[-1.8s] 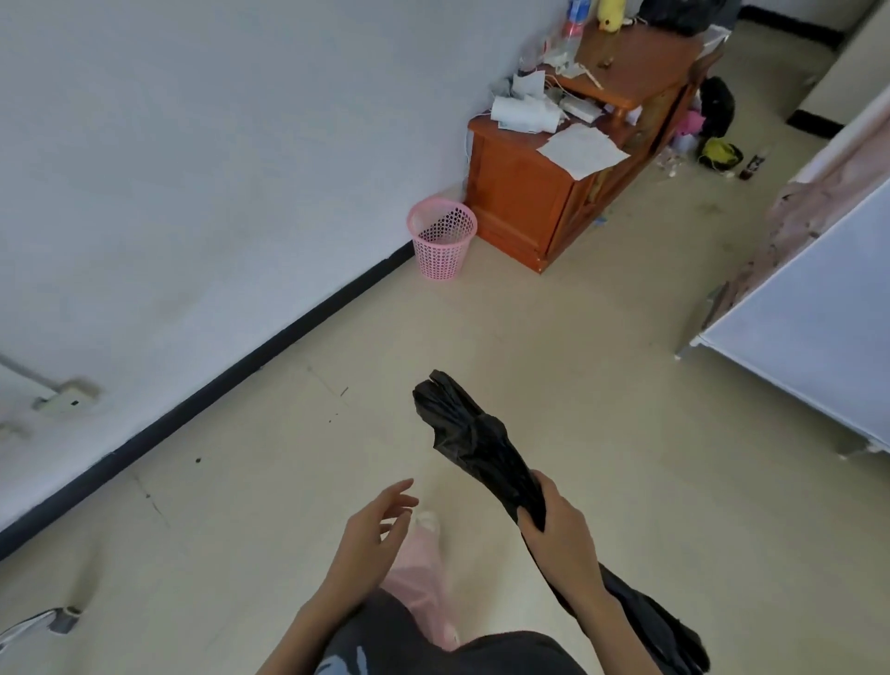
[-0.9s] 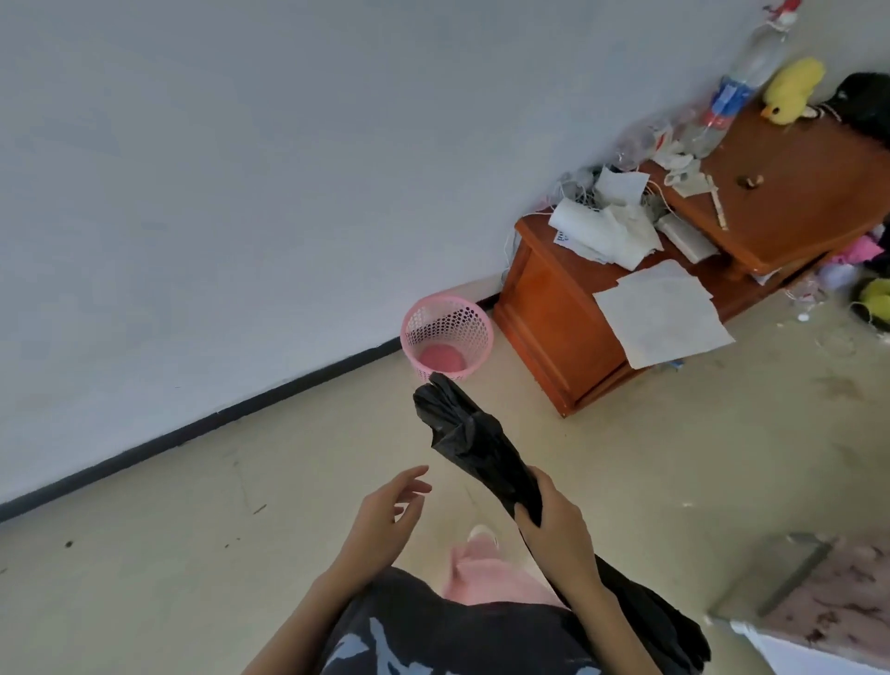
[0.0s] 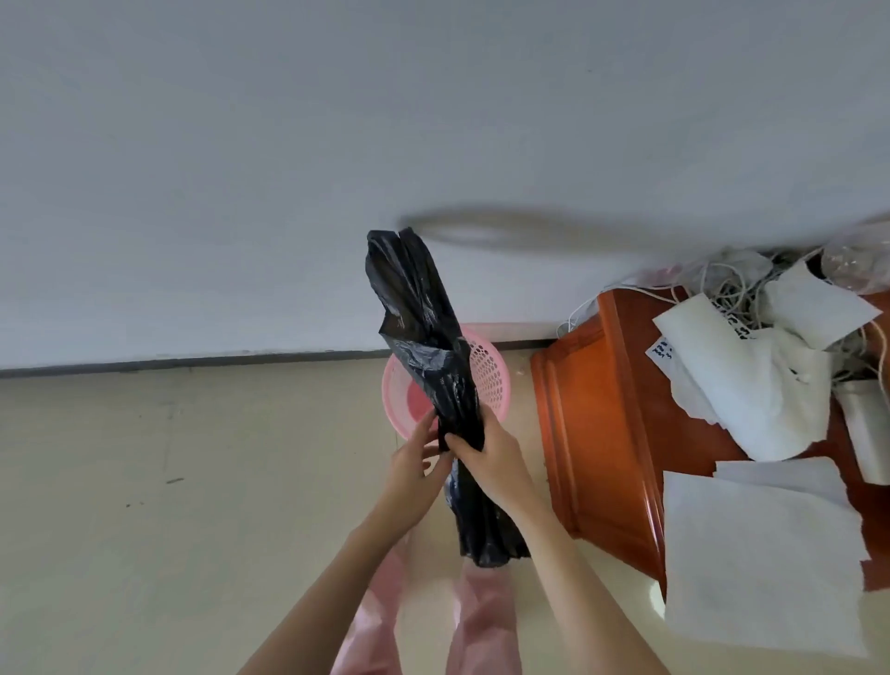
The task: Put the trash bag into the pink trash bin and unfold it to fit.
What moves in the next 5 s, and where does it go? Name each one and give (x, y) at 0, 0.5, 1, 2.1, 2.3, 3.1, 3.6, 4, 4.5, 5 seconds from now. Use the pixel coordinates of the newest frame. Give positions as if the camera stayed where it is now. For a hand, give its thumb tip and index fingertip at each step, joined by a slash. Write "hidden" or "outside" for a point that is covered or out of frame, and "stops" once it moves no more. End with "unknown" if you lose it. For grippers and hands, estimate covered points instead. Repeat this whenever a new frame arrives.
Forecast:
black plastic trash bag: (448, 390) (447, 311) (439, 358) (424, 371) (426, 376) (417, 409) (423, 399) (424, 393) (424, 409) (428, 411)
left hand: (451, 449)/(445, 401) (455, 370)/(448, 341) (445, 380)/(437, 357) (402, 386)/(400, 369) (429, 392)/(431, 387) (403, 440)/(409, 436) (443, 444)/(441, 436) (418, 438)/(425, 437) (407, 438)/(404, 426) (369, 430)/(383, 415)
right hand: (451, 432)/(455, 395) (457, 362)/(450, 348) (443, 381)/(443, 384) (470, 369)/(467, 377) (462, 381)/(459, 383) (470, 463)/(476, 461) (465, 464)/(457, 458) (470, 416)/(434, 419) (461, 463)/(464, 454) (464, 454)/(449, 458)

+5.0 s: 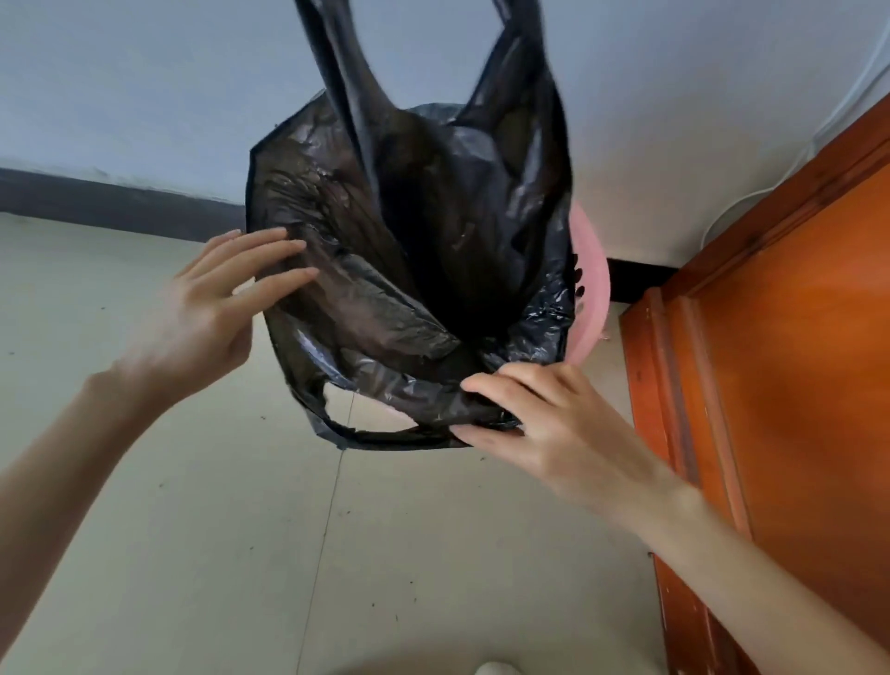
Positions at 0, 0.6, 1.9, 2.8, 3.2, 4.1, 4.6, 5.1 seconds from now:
black plastic trash bag: (424, 257) (414, 235) (434, 260) (401, 255) (400, 243) (384, 267) (370, 286) (387, 296)
left hand: (251, 276)/(307, 264) (366, 356)/(362, 343) (361, 382)/(332, 390) (341, 368)/(355, 356) (473, 380)/(470, 358) (346, 363)/(372, 351) (271, 349)/(316, 350) (242, 325)/(268, 333)
right hand: (507, 400)/(458, 410) (461, 395)/(460, 355) (538, 387)/(509, 361) (551, 339)/(517, 305) (555, 353)/(529, 306) (478, 397)/(480, 393) (487, 316)/(509, 280) (542, 382)/(530, 354)

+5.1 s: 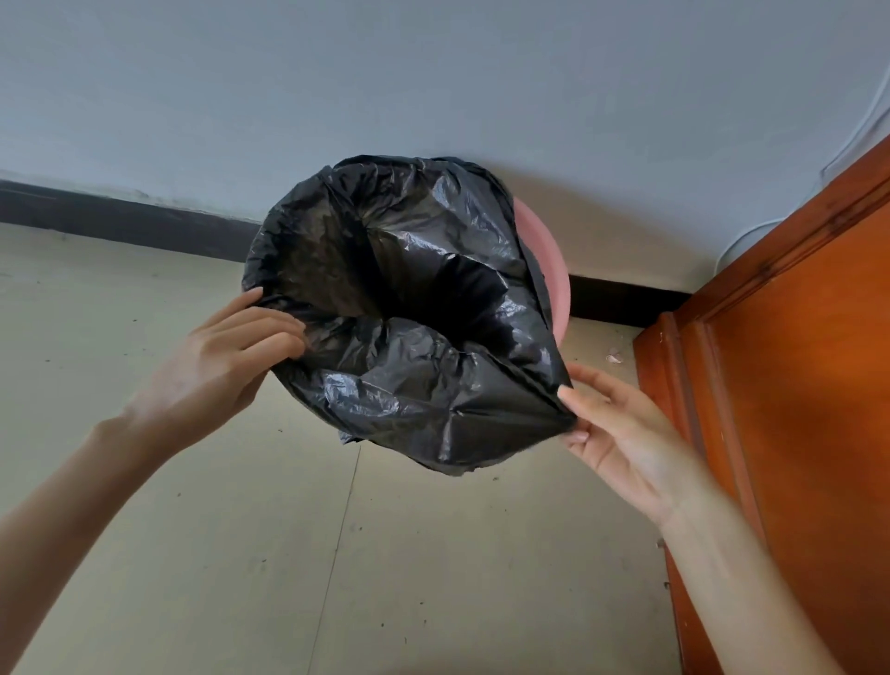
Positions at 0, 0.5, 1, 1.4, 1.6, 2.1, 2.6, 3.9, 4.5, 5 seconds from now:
black plastic trash bag: (410, 313) (409, 297) (406, 313) (408, 298) (404, 294) (424, 294) (428, 304) (418, 289) (418, 295) (411, 302)
left hand: (271, 338)/(295, 346) (456, 397)/(474, 338) (382, 434)/(390, 414) (410, 438)/(411, 377) (424, 430)/(427, 404) (324, 379)/(353, 368) (336, 398)/(347, 353) (460, 415)/(457, 387) (365, 275)/(329, 207) (283, 271)/(277, 203)
right hand: (558, 398)/(545, 372) (529, 400)/(527, 386) (516, 401)/(494, 383) (490, 389)/(469, 393) (540, 390)/(532, 357) (511, 389)/(511, 384) (547, 442)/(523, 435) (567, 319)/(557, 326) (512, 269)/(538, 220) (508, 276)/(541, 225)

